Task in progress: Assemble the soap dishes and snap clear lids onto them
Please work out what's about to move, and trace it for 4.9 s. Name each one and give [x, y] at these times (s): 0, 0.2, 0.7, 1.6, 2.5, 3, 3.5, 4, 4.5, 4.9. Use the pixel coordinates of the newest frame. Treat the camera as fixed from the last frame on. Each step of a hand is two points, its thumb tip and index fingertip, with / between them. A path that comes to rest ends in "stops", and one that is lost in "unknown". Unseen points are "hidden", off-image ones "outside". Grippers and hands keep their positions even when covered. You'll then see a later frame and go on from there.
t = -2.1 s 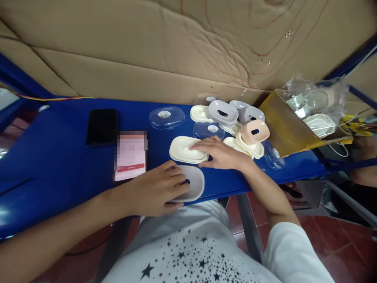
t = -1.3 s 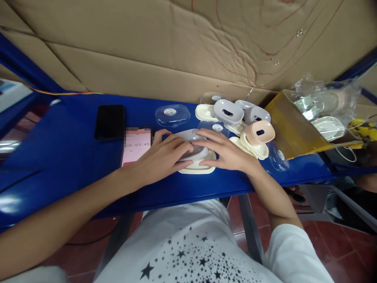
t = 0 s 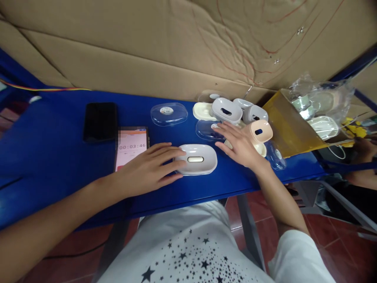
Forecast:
grey slotted soap tray: [197, 159] [197, 159] [195, 159] [194, 161] [191, 131] [184, 129] [180, 130] [176, 130] [173, 116] [173, 116]
clear lid with sticker: [209, 130] [203, 132] [199, 132] [195, 157] [191, 127] [185, 124] [180, 125] [177, 125] [174, 112] [174, 112]
clear lid with sticker: [169, 114] [169, 114] [169, 114] [169, 114] [171, 112] [163, 109] [160, 110] [159, 111] [158, 106] [193, 164]
left hand: [180, 172]/[187, 167] [175, 166]/[182, 163] [178, 167]/[184, 156] [180, 171]/[188, 162] [169, 124]/[173, 107] [162, 115]/[157, 105] [158, 122]/[158, 110] [161, 124]/[160, 107] [159, 125]/[154, 103] [185, 179]/[191, 160]
right hand: [216, 146]/[210, 132] [210, 143]/[202, 130] [207, 140]/[206, 129] [205, 177]/[209, 152] [202, 141]/[197, 123] [199, 137]/[190, 123] [195, 137]/[183, 124] [192, 138]/[183, 124] [207, 128]/[197, 108] [237, 161]/[233, 152]

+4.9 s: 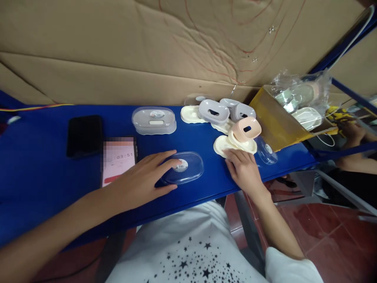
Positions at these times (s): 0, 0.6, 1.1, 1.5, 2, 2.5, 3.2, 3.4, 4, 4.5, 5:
clear lid with sticker: [183, 168] [175, 160] [171, 154] [171, 154] [171, 154] [171, 154] [174, 154] [175, 152] [204, 172] [197, 169] [174, 139]
cream soap dish base: [227, 147] [217, 161] [218, 161] [202, 172] [202, 173] [204, 174] [201, 174] [201, 174] hidden hidden hidden
peach slotted soap tray: [247, 129] [247, 129] [248, 130] [218, 154] [205, 171] [204, 174] [201, 175] [201, 175] [204, 175] [198, 173] [175, 142]
cream soap dish base: [243, 144] [243, 144] [243, 144] [243, 144] [243, 144] [243, 144] [243, 144] [243, 144] [243, 144] [243, 144] [237, 137]
left hand: [176, 184]/[181, 164] [170, 174]/[172, 158] [193, 174]/[201, 165] [191, 185]/[200, 184] [183, 185]/[188, 183] [190, 189]/[192, 181] [170, 165]/[175, 148] [171, 163]/[177, 143] [197, 185]/[207, 173] [187, 185]/[206, 172] [164, 151]/[175, 137]
right hand: [227, 160]/[223, 151] [236, 168]/[229, 159] [249, 142]/[246, 135] [227, 169]/[211, 160] [208, 189]/[197, 182] [213, 191]/[207, 177] unknown

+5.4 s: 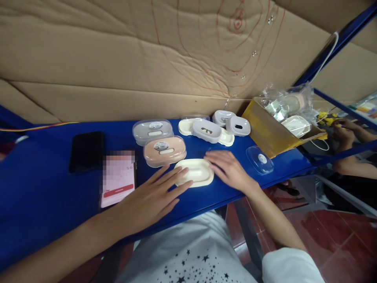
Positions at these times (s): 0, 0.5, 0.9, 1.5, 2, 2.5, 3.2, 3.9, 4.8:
cream soap dish base: [194, 172] [186, 183] [187, 181] [186, 183] [187, 186] hidden hidden hidden hidden
grey slotted soap tray: [207, 130] [206, 164] [187, 180] [187, 184] [188, 186] [186, 188] [188, 184] [187, 182] [193, 152]
clear lid with sticker: [194, 121] [194, 121] [194, 121] [194, 121] [194, 122] [184, 184] [187, 180] [188, 178] [193, 148]
cream soap dish base: [186, 127] [186, 127] [186, 127] [186, 127] [186, 127] [186, 127] [186, 127] [216, 163] [215, 159]
grey slotted soap tray: [239, 126] [239, 126] [239, 126] [239, 126] [239, 126] [239, 126] [239, 126] [239, 126] [225, 153]
left hand: [177, 195]/[192, 183] [171, 192]/[187, 179] [173, 193]/[182, 182] [175, 197]/[182, 186] [174, 198]/[182, 186] [178, 199]/[185, 173] [176, 195]/[181, 178] [173, 191]/[181, 179] [187, 165]/[195, 151]
right hand: [209, 167]/[200, 158] [218, 181]/[211, 169] [199, 198]/[190, 185] [205, 136]/[197, 124] [196, 133]/[195, 118] [194, 202]/[185, 179] [207, 154]/[197, 143] [225, 168]/[218, 164] [218, 164]/[217, 154]

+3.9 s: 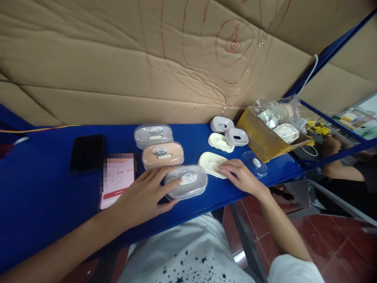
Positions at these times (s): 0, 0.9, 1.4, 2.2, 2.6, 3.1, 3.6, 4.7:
grey slotted soap tray: [186, 184] [191, 156] [203, 135] stops
clear lid with sticker: [187, 180] [192, 152] [204, 131] stops
cream soap dish base: [214, 165] [212, 162] [195, 189] hidden hidden hidden hidden hidden
grey slotted soap tray: [237, 137] [222, 157] [195, 187] [188, 190] [185, 191] [187, 193] [189, 191] [204, 152]
clear lid with sticker: [254, 164] [254, 164] [254, 164] [190, 186] [187, 187] [189, 190] [190, 188] [205, 148]
cream soap dish base: [221, 142] [221, 142] [221, 142] [221, 142] [221, 142] [221, 142] [218, 141] [210, 178]
left hand: [173, 192]/[180, 181] [187, 167]/[194, 155] [183, 207]/[193, 195] [173, 206]/[184, 181] [175, 211]/[183, 176] [175, 211]/[185, 181] [173, 204]/[182, 182] [182, 202]/[192, 189]
right hand: [223, 171]/[215, 167] [216, 168]/[214, 157] [202, 212]/[192, 195] [203, 204]/[194, 189] [200, 206]/[188, 193] [199, 210]/[189, 198] [224, 156]/[220, 146] [222, 130]/[223, 125]

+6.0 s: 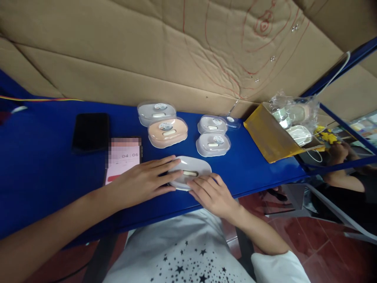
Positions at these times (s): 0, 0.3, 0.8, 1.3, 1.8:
grey slotted soap tray: [190, 173] [187, 175] [188, 175] [189, 181] [186, 181]
clear lid with sticker: [232, 122] [232, 122] [236, 128] [196, 157] [186, 176]
left hand: [173, 186]/[184, 177] [171, 187]/[182, 177] [172, 185]/[182, 177] [173, 185]/[183, 169] [173, 188]/[190, 173]
right hand: [193, 191]/[182, 184] [199, 191]/[192, 181] [230, 134]/[234, 124] [198, 176]/[193, 154] [186, 196]/[181, 172]

